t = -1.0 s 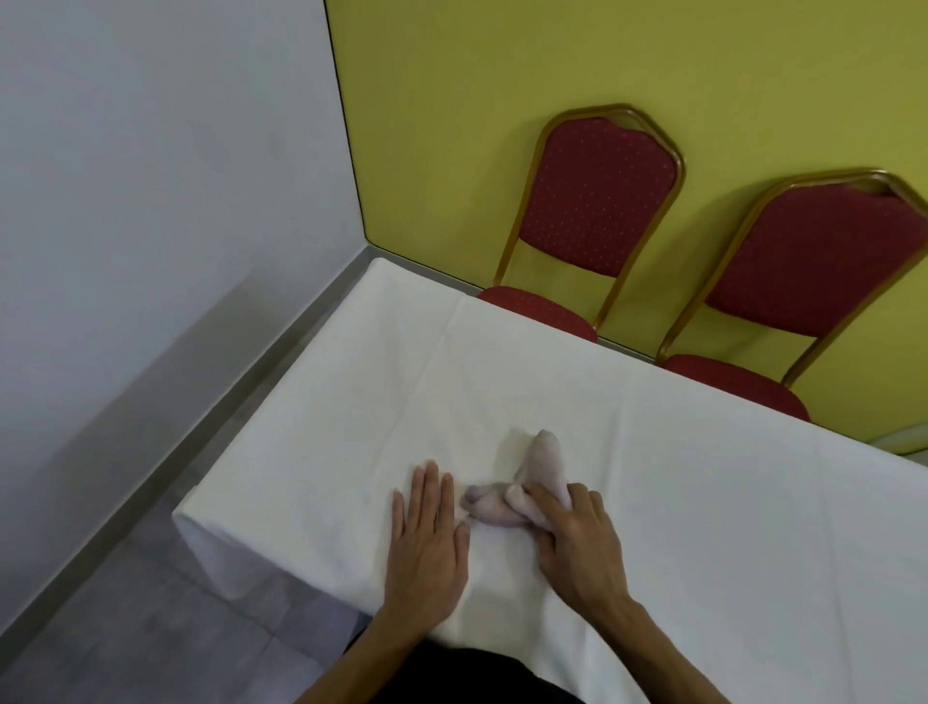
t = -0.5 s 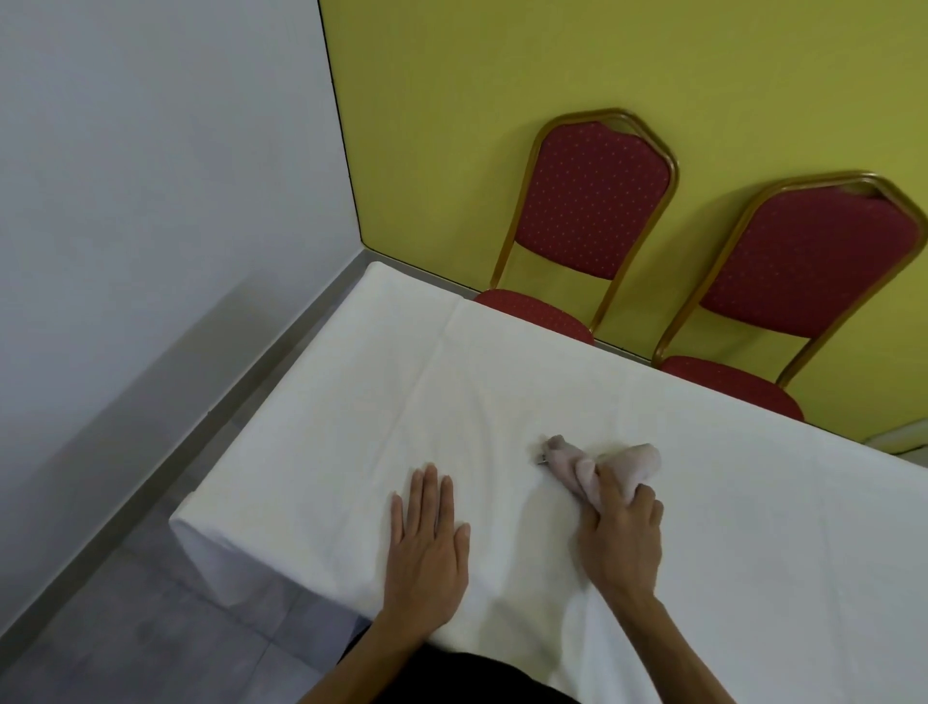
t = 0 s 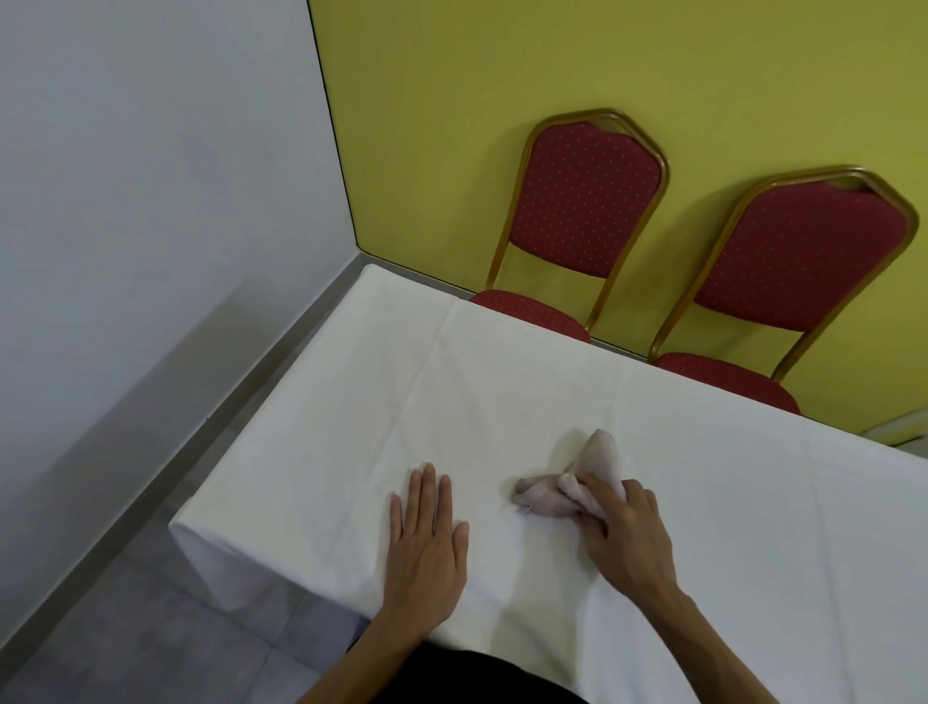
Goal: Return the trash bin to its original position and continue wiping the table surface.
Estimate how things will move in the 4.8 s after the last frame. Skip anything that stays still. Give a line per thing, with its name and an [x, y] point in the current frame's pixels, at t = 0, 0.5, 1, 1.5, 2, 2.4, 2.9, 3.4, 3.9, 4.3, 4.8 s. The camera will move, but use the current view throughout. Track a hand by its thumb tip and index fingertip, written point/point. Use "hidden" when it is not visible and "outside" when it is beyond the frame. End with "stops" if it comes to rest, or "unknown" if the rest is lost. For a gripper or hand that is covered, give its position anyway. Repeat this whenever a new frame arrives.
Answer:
pale pink cleaning cloth: [574, 482] [553, 511] [626, 472] [540, 506] [615, 488] [537, 498] [703, 564] [637, 598] [645, 572] [919, 606] [800, 579]
left hand: [459, 521]/[440, 484] [459, 525]/[440, 486] [458, 525]/[439, 487] [459, 529]/[440, 486] [459, 526]/[439, 484] [458, 531]/[444, 486] [465, 534]/[464, 483] [525, 574]/[523, 522] [600, 559]/[596, 508] [623, 575]/[604, 520] [729, 603]/[693, 541]
right hand: [587, 514]/[583, 478] [565, 556]/[554, 509] [625, 501]/[631, 472] [553, 542]/[545, 499] [620, 517]/[621, 483] [541, 535]/[544, 498] [692, 588]/[720, 578] [625, 634]/[645, 595] [613, 594]/[633, 572] outside [819, 601]/[800, 561]

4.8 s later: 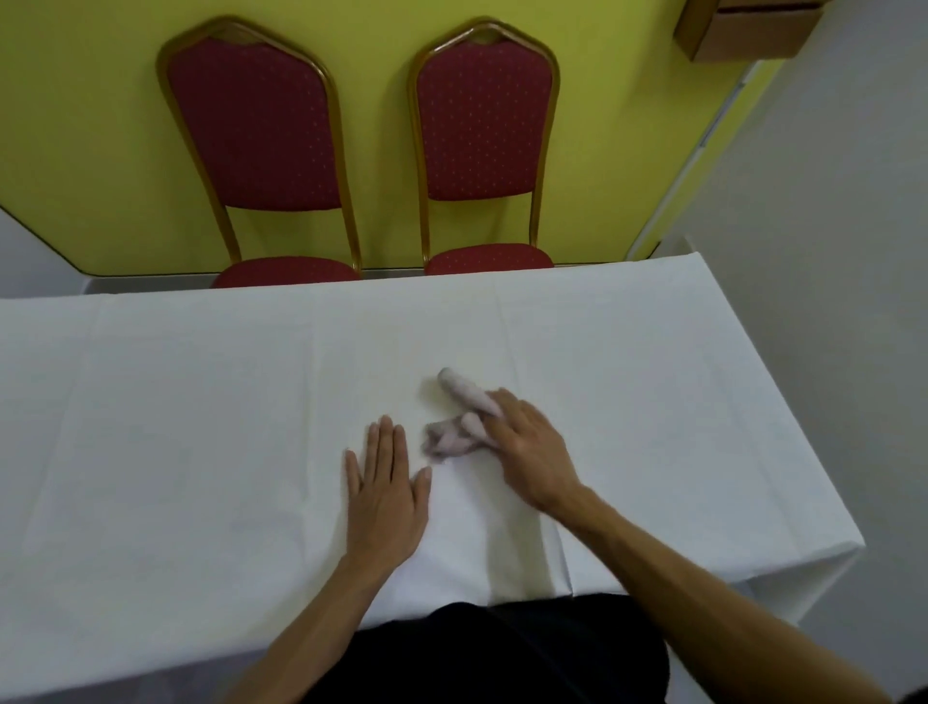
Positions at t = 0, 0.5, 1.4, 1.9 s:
pale pink cleaning cloth: [464, 418] [438, 414] [471, 484] [514, 499]
left hand: [420, 468]/[393, 429] [421, 471]/[401, 437] [408, 475]/[383, 442] [478, 515]/[472, 470]
right hand: [479, 429]/[464, 403] [449, 433]/[447, 403] [472, 485]/[477, 468] [581, 499]/[568, 480]

